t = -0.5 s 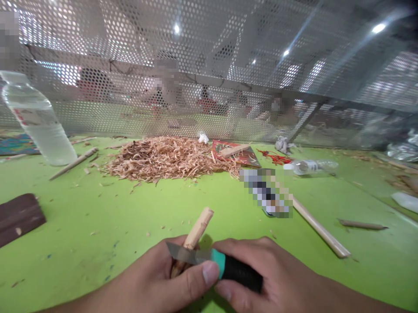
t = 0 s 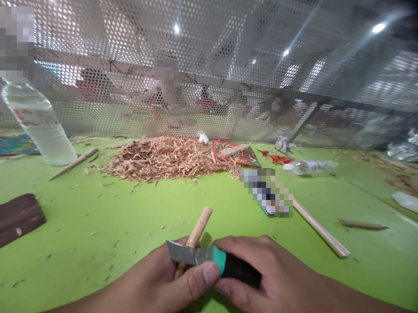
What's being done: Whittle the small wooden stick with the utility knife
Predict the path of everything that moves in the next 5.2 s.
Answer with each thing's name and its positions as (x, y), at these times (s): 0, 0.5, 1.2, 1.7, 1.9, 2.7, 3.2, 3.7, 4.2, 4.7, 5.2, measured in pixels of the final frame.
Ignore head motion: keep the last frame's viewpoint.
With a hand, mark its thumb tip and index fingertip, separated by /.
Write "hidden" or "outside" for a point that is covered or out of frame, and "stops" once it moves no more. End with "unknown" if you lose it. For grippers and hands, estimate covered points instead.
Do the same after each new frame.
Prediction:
small carved wooden stick: (193, 241) (191, 236) (191, 236) (190, 233) (189, 234) (191, 235) (192, 235) (188, 231) stops
black and teal utility knife: (225, 264) (225, 262) (224, 260) (223, 255) (225, 265) (227, 258) (226, 265) (228, 250) (227, 256) (228, 265) (228, 256)
left hand: (232, 262)/(206, 285) (227, 258)/(204, 272) (224, 257)/(209, 271) (221, 251)/(205, 270) (228, 261)/(215, 263) (224, 250)/(200, 280) (217, 241)/(211, 272) (219, 237)/(206, 264) (216, 237)/(202, 271) (219, 241)/(209, 280) (229, 247)/(204, 266)
right hand: (212, 288)/(219, 280) (213, 286)/(221, 280) (210, 283)/(218, 275) (212, 273)/(217, 266) (214, 285)/(224, 290) (211, 279)/(220, 289) (212, 251)/(215, 294) (223, 252)/(223, 286) (213, 264)/(231, 294) (213, 252)/(214, 298) (215, 265)/(223, 291)

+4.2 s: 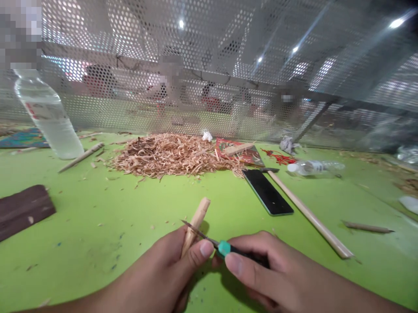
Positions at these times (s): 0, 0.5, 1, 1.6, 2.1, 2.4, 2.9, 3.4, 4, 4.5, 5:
black and teal utility knife: (229, 250) (229, 259) (231, 250) (228, 253) (228, 251) (233, 246) (228, 252) (227, 250) (233, 248) (232, 238) (229, 243)
left hand: (219, 232)/(203, 264) (222, 236)/(211, 273) (231, 242)/(206, 259) (226, 247)/(200, 267) (229, 243)/(209, 255) (231, 247)/(210, 254) (224, 237)/(206, 259) (237, 234)/(215, 252) (228, 250)/(210, 248) (223, 245)/(205, 254) (230, 254)/(201, 260)
right hand: (216, 257)/(232, 287) (216, 246)/(215, 290) (218, 257)/(224, 283) (213, 266)/(221, 290) (217, 266)/(218, 267) (220, 259)/(226, 273) (215, 269)/(227, 277) (215, 264)/(213, 261) (218, 261)/(212, 259) (220, 244)/(226, 263) (215, 254)/(230, 269)

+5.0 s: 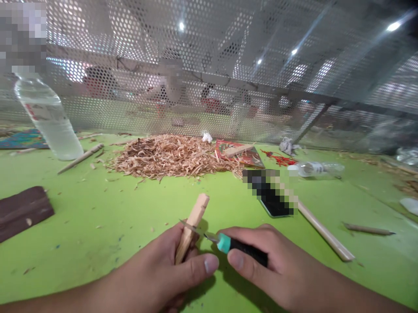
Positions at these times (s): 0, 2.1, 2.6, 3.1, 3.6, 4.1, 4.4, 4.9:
black and teal utility knife: (230, 245) (223, 269) (224, 268) (224, 271) (224, 272) (223, 270) (223, 268) (227, 240)
left hand: (231, 258)/(201, 263) (211, 238)/(194, 264) (215, 243)/(199, 267) (216, 244)/(199, 265) (216, 246)/(200, 271) (211, 239)/(193, 261) (214, 243)/(197, 261) (226, 246)/(207, 249)
right hand: (216, 257)/(231, 272) (278, 198)/(307, 206) (279, 198)/(308, 207) (277, 195)/(307, 205) (278, 202)/(312, 210) (275, 208)/(313, 215) (228, 272)/(247, 257) (227, 262)/(226, 258)

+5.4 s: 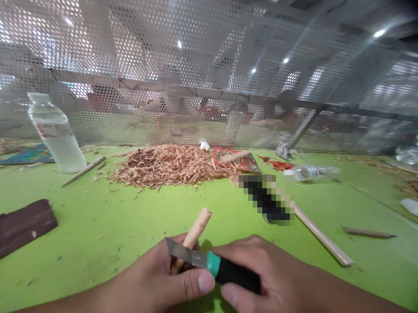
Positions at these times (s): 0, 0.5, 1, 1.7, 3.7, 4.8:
small carved wooden stick: (191, 239) (191, 240) (189, 231) stops
black and teal utility knife: (221, 269) (221, 263) (232, 239) (224, 255) stops
left hand: (222, 280)/(205, 271) (226, 274)/(205, 276) (209, 244)/(203, 250) (227, 261)/(205, 262) (221, 247)/(207, 263) (224, 262)/(214, 255)
right hand: (229, 299)/(225, 292) (227, 288)/(225, 284) (231, 259)/(224, 260) (216, 273)/(215, 271) (215, 269)/(222, 288) (217, 274)/(223, 280)

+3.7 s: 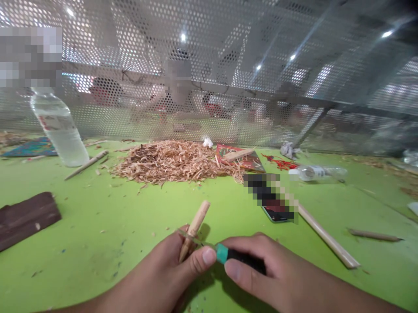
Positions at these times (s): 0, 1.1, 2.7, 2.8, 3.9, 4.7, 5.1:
small carved wooden stick: (193, 231) (193, 231) (198, 238) stops
black and teal utility knife: (229, 256) (229, 256) (245, 235) stops
left hand: (227, 246)/(211, 260) (230, 260)/(218, 252) (222, 244)/(202, 272) (224, 249)/(201, 276) (223, 250)/(201, 274) (226, 252)/(207, 271) (225, 250)/(207, 272)
right hand: (220, 267)/(225, 286) (220, 272)/(226, 278) (283, 201)/(312, 208) unknown

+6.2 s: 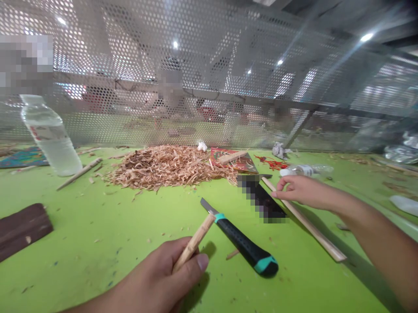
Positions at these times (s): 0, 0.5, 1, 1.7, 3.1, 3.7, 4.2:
black and teal utility knife: (238, 237) (238, 237) (238, 237) (238, 237) (236, 239) (233, 235) (233, 212)
left hand: (217, 253)/(200, 274) (218, 252)/(203, 276) (217, 255)/(200, 279) (214, 256)/(197, 278) (186, 228)/(200, 257) (189, 224)/(204, 249) (205, 244)/(199, 264)
right hand: (271, 191)/(277, 192) (275, 210)/(280, 203) (273, 199)/(279, 203) (266, 189)/(277, 195) (224, 223)/(243, 223) (223, 220)/(230, 216) (227, 216)/(227, 220)

